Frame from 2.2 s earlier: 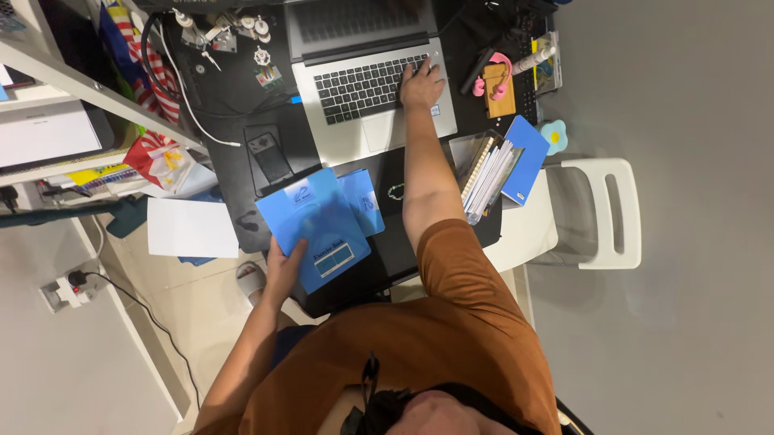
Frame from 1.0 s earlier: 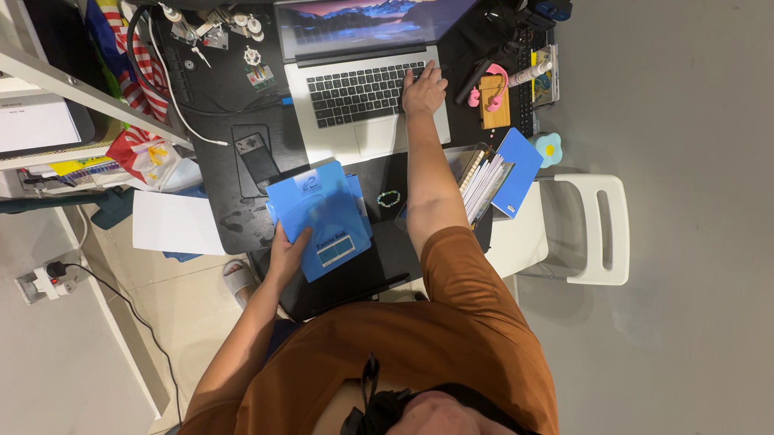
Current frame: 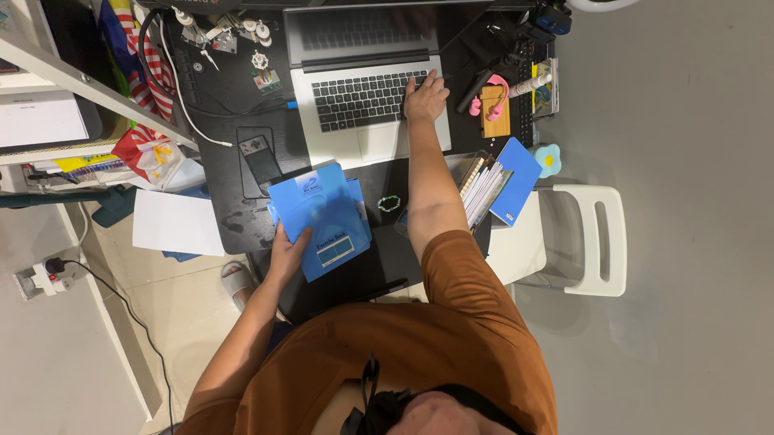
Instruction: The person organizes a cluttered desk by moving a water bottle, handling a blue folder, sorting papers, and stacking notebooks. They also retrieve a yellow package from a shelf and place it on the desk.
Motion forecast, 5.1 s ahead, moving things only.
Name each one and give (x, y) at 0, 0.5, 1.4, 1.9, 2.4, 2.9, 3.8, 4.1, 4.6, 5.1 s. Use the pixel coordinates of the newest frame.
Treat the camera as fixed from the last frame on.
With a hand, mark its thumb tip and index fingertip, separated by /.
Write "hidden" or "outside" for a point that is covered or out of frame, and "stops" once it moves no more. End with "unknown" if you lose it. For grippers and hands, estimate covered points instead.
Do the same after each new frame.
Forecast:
light blue exercise book stack: (319, 222) (322, 223) (321, 223) (324, 221) (324, 221) (323, 223) (323, 222) (323, 223) (321, 223) (299, 219)
left hand: (309, 229)/(301, 210) (312, 230)/(303, 209) (312, 231)/(303, 211) (314, 229)/(305, 210) (315, 228)/(305, 211) (314, 230)/(302, 210) (314, 230)/(303, 211) (314, 230)/(302, 211) (313, 230)/(301, 210) (290, 229)/(277, 214)

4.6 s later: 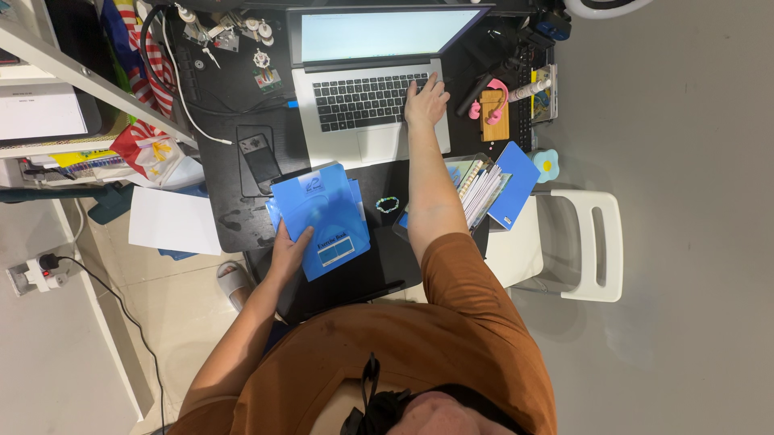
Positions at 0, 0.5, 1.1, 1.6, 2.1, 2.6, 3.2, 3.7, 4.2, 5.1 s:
light blue exercise book stack: (319, 222) (297, 218) (297, 234) (308, 243) (332, 229) (325, 225) (334, 230) (322, 239) (308, 286) (330, 239)
light blue exercise book: (357, 201) (357, 201) (333, 218) (353, 223) (346, 240) hidden hidden hidden hidden hidden
plain blue notebook: (513, 185) (513, 185) (513, 185) (513, 185) (513, 185) (513, 185) (514, 187) (552, 278) (371, 285) (334, 231)
left hand: (311, 229)/(299, 209) (288, 228)/(275, 212) (304, 222)/(297, 200) (325, 220)/(320, 189) (319, 227)/(315, 209) (311, 218)/(308, 202) (322, 224)/(318, 206) (300, 226)/(279, 192) (285, 251)/(308, 245) (313, 242)/(312, 220)
right hand: (413, 82)/(437, 72) (418, 81)/(438, 75) (365, 232)/(367, 226) (340, 238)/(351, 234) (351, 249)/(364, 241) (518, 234)/(528, 244) (518, 212)/(517, 213) (581, 290)/(585, 301) (370, 361)/(375, 359) (344, 243)/(356, 231)

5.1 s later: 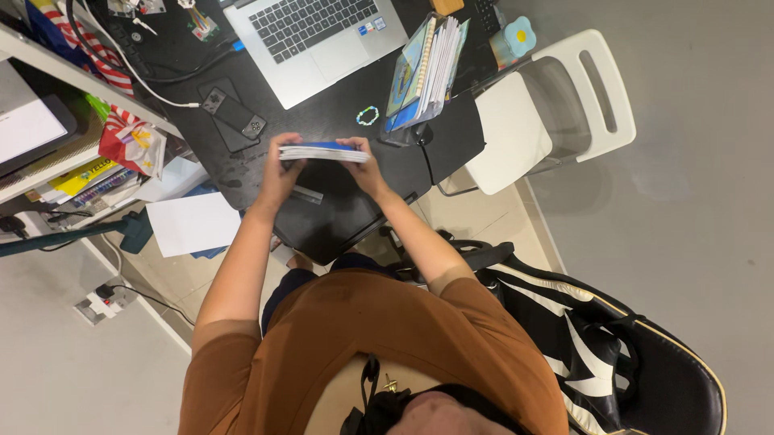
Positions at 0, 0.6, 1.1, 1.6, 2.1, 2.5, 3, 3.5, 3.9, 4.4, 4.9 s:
light blue exercise book stack: (323, 153) (367, 156) (452, 166) (452, 153) (445, 143) (434, 115) (436, 88) (431, 89) (449, 54) stops
left hand: (307, 159)/(297, 137) (347, 153)/(340, 134) (417, 99)/(426, 88) (414, 96)/(434, 81) (416, 91)/(438, 80) (416, 90)/(439, 51) (436, 128)/(453, 93) (420, 144)/(442, 119) (440, 107)/(460, 57) (441, 103)/(462, 38) (433, 105)/(465, 42)
right hand: (339, 158)/(345, 140) (371, 175)/(376, 156) (451, 184)/(470, 170) (447, 167)/(460, 157) (439, 158)/(444, 149) (421, 128)/(437, 120) (402, 113)/(449, 90) (402, 129)/(439, 114) (418, 137)/(427, 123) stops

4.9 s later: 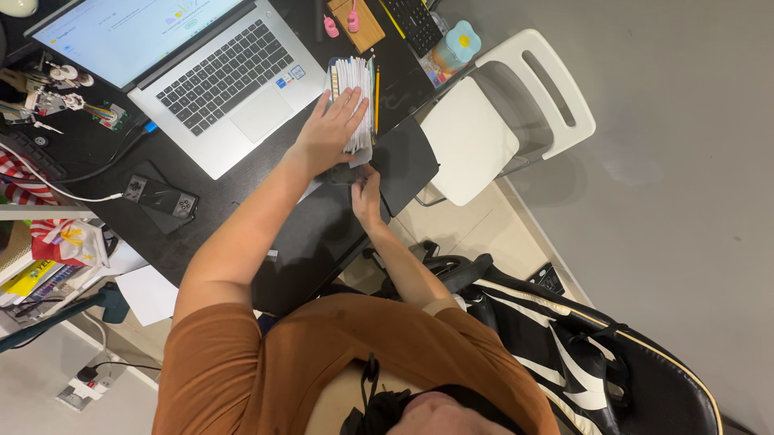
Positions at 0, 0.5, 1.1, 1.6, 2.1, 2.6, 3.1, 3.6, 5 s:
clear file holder with notebooks: (352, 114) (352, 114) (354, 114) (357, 111) (355, 137) (329, 184) (222, 295) (157, 365) (159, 294)
small Philippine flag: (68, 243) (68, 243) (68, 243) (68, 243) (68, 243) (68, 243) (68, 243) (68, 243) (101, 232)
left hand: (353, 163)/(366, 100) (368, 156)/(357, 87) (311, 174)/(307, 149) (287, 214)/(286, 194) (263, 255)/(265, 236) (232, 289)/(231, 271) (138, 365)/(137, 346) outside/(52, 426) (114, 247)/(92, 237)
right hand: (360, 180)/(366, 164) (360, 180)/(367, 165) (344, 173)/(339, 175) (359, 180)/(374, 155) (367, 205)/(369, 177) (357, 246)/(347, 216) (277, 337)/(257, 303) (219, 400)/(213, 360) (201, 327)/(208, 297)

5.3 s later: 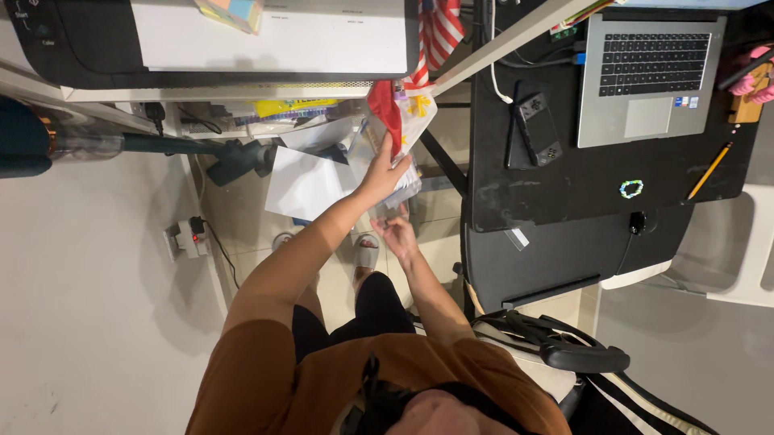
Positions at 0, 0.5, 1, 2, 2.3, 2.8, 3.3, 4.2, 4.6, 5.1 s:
clear file holder with notebooks: (387, 175) (376, 143) (377, 142) (373, 141) (370, 138) (370, 132) (358, 114) hidden hidden hidden
yellow A4 paper package: (290, 108) (290, 108) (290, 108) (290, 108) (301, 106) (298, 104) (287, 147) (289, 219) (314, 285) (396, 299)
left hand: (408, 158)/(393, 128) (411, 162)/(397, 128) (407, 166)/(395, 132) (313, 85)/(305, 77) (281, 46)/(269, 40) (272, 57)/(265, 45) (259, 166)/(249, 147) (262, 263)/(260, 252) (275, 332)/(273, 302) (354, 359)/(354, 327)
right hand: (388, 221)/(394, 195) (393, 168)/(384, 159) (398, 160)/(385, 151) (383, 165)/(386, 148) (381, 150)/(385, 137) (384, 136)/(382, 132) (380, 112)/(372, 106) (363, 103)/(359, 97) (395, 252)/(361, 256) (498, 264)/(528, 244)

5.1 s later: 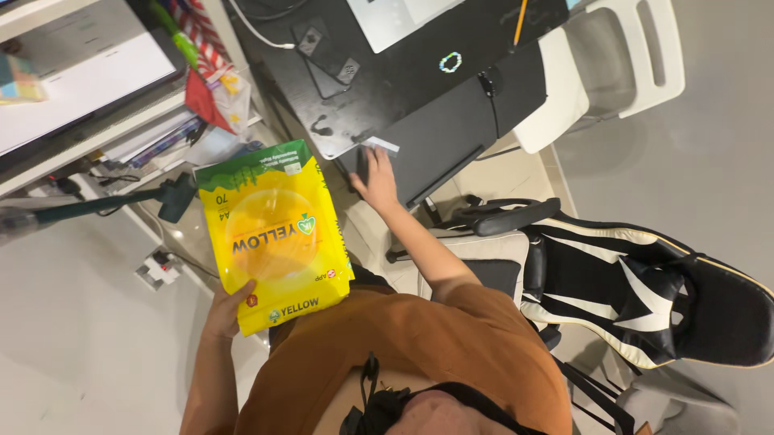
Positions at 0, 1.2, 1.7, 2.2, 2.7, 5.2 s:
yellow A4 paper package: (275, 236) (400, 180) (426, 157) (419, 166) stops
small white strip: (382, 145) (434, 225) (478, 243) (571, 282) hidden (112, 266)
left hand: (252, 285)/(250, 266) (385, 175)/(384, 161) (399, 167)/(407, 143) outside outside/(285, 424) (122, 306)/(130, 294)
right hand: (351, 177)/(367, 151) (445, 198)/(445, 193) (479, 174)/(485, 174) (661, 430)/(650, 404) outside outside

